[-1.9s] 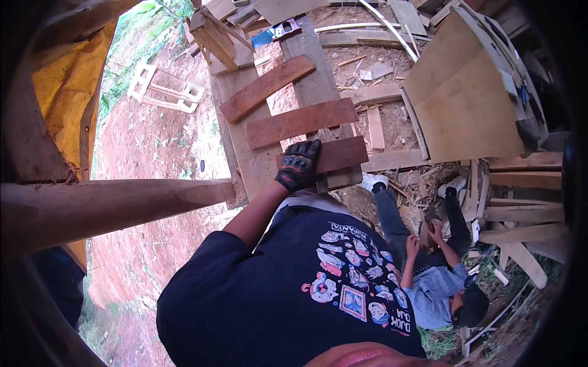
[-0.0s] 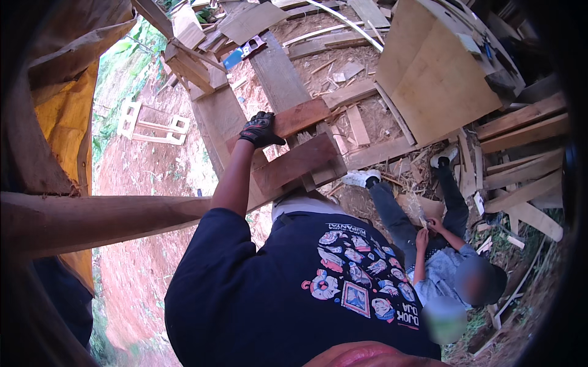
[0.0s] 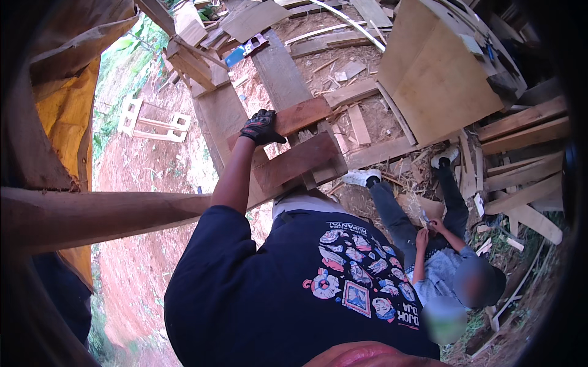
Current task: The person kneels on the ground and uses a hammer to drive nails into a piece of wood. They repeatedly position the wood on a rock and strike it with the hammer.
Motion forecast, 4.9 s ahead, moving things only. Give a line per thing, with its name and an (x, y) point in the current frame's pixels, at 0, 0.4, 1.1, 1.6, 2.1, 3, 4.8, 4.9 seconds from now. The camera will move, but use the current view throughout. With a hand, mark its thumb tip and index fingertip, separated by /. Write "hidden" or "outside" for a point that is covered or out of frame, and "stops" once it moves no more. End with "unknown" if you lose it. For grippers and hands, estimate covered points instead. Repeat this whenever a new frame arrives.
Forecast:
reddish wooden plank: (281, 122) (282, 121) (281, 122) (278, 119) (258, 200) (274, 328) (251, 308) (252, 308)
reddish wooden plank: (283, 127) (271, 130) (276, 129) (284, 131) (277, 251) (273, 327) (236, 320) (236, 320)
hand saw with red handle: hidden hidden hidden hidden hidden (372, 185) (214, 209) (195, 224)
left hand: (284, 142)/(273, 115) (286, 128)/(279, 111) (287, 137)/(276, 113) (279, 136)/(270, 111) (274, 223)/(242, 192) (285, 326)/(278, 332) (255, 299)/(264, 305) (254, 300)/(264, 306)
right hand: (379, 209)/(380, 202) (365, 194)/(365, 187) (348, 183)/(345, 175) (373, 220)/(373, 211) (393, 213)/(389, 204) (373, 188)/(377, 185) (205, 224)/(205, 221) (189, 234)/(188, 230)

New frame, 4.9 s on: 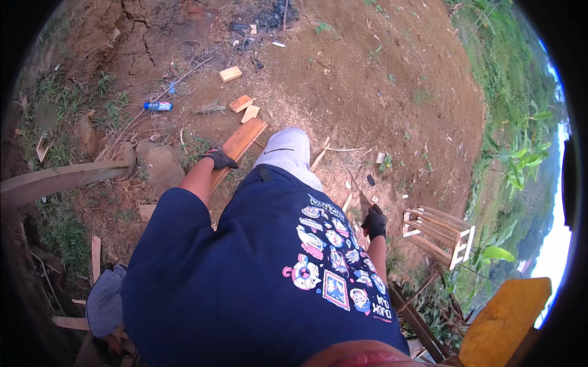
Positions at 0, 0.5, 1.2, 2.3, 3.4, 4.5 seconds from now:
reddish wooden plank: (231, 150) (257, 82) (319, 161) (325, 166) (346, 148) (329, 160)
reddish wooden plank: (236, 154) (262, 83) hidden hidden hidden hidden
hand saw with red handle: (364, 202) (384, 124) (329, 51) (271, 60) (213, 104) (213, 104)
left hand: (237, 168)/(220, 153) (268, 91)/(248, 90) (334, 143)/(327, 170) (331, 153)/(330, 174) (354, 133)/(357, 147) (332, 143)/(338, 168)
right hand: (369, 208)/(372, 203) (391, 115)/(391, 115) (340, 41)/(342, 41) (262, 43)/(266, 45) (227, 76)/(230, 75) (260, 52)/(263, 50)

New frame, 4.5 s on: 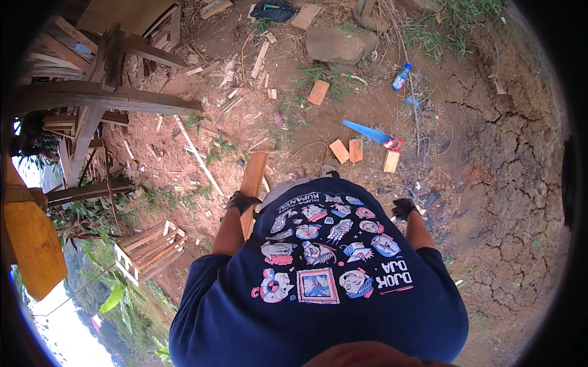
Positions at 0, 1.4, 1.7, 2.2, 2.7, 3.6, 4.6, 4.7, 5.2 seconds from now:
reddish wooden plank: (250, 191) (241, 169) (244, 182) (203, 95) (216, 76) (222, 65) (271, 49) (274, 46) (272, 44)
reddish wooden plank: hidden (248, 166) (231, 138) (209, 98) (221, 81) hidden hidden hidden hidden
short orange wood block: (318, 93) (318, 93) (318, 93) (318, 93) (318, 93) (318, 93) (322, 96) (327, 86) (354, 39)
left hand: (261, 203)/(240, 195) (253, 168)/(239, 182) (256, 180)/(251, 193) (206, 104)/(197, 102) (214, 86)/(210, 77) (216, 80)/(216, 63) (267, 56)/(263, 45) stops
right hand: (392, 200)/(392, 205) (336, 60)/(342, 63) (329, 49)/(332, 53) (348, 107)/(349, 114) (314, 146)/(312, 151) (331, 153)/(329, 157) (319, 89)/(335, 96) (329, 77)/(328, 85) (344, 44)/(345, 37)

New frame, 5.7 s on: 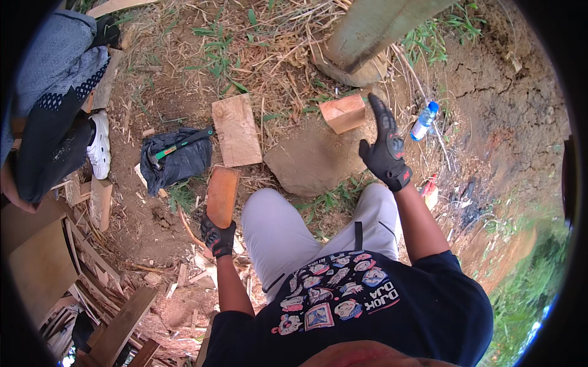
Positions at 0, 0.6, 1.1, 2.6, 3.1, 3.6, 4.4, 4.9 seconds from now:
short orange wood block: (343, 114) (332, 108) (348, 127) (350, 123) (350, 123) (302, 149) (338, 138) (335, 138)
left hand: (232, 223)/(204, 213) (233, 215)/(205, 205) (226, 207)/(203, 200) (176, 171)/(161, 164) (162, 171)/(153, 169) (171, 171)/(154, 172) (199, 174)/(190, 165) (176, 164)/(173, 147)
right hand: (363, 138)/(374, 96) (332, 130)/(350, 114) (339, 143)/(355, 132) (410, 217)/(416, 222) (379, 201)/(390, 186) (302, 167)/(303, 134) (332, 154)/(344, 126) (329, 155)/(342, 126)

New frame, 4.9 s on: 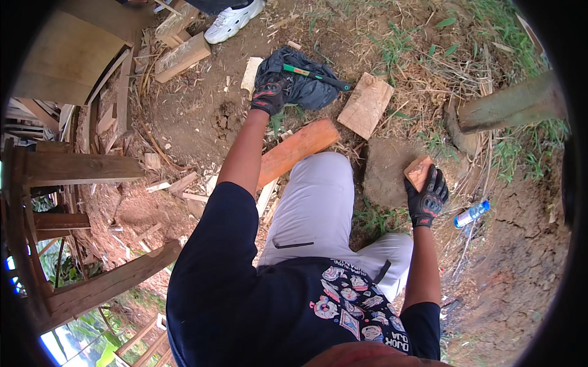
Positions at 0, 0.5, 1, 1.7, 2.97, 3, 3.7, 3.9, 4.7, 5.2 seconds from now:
short orange wood block: (418, 172) (417, 172) (417, 172) (416, 174) (417, 170) (417, 170) (426, 167) (438, 172) (439, 179) (448, 169)
left hand: (280, 91)/(289, 77) (285, 89)/(280, 86) (264, 73)/(254, 75) (407, 132)/(398, 124) (398, 135)/(391, 126) (398, 135)/(391, 126) (397, 131)/(394, 124) (375, 150)/(374, 143) (372, 161)/(363, 151) (377, 164)/(368, 155)

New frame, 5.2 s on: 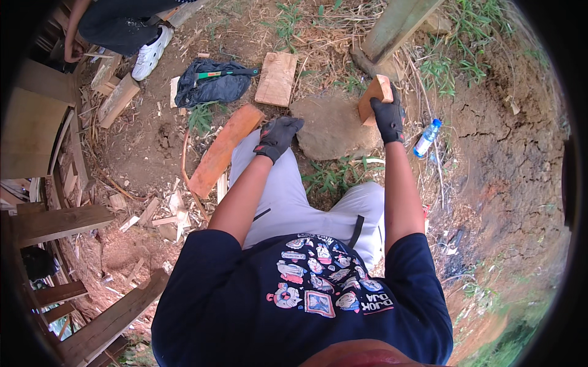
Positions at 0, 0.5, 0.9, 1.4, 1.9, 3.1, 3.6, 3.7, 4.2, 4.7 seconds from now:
reddish wooden plank: (223, 149) (223, 149) (223, 149) (223, 149) (223, 149) (220, 154) (228, 124) (243, 114) (292, 105) (313, 156)
short orange wood block: (375, 100) (370, 101) (363, 101) (368, 101) stops
left hand: (304, 123)/(296, 121) (303, 121)/(295, 119) (299, 123)/(298, 117) (304, 129)/(301, 119) (307, 129)/(304, 121) (312, 153)/(312, 138) (304, 148)/(300, 134) (308, 144)/(302, 140) (308, 146)/(303, 140) (266, 121)/(274, 116)
right hand: (372, 99)/(389, 85) (362, 105)/(386, 93) (358, 101)/(370, 93) (361, 102)/(379, 95) (367, 111)/(385, 102) (236, 129)/(226, 126) (256, 108)/(247, 99) (274, 100)/(263, 88) (347, 112)/(333, 81) (361, 202)/(370, 159)

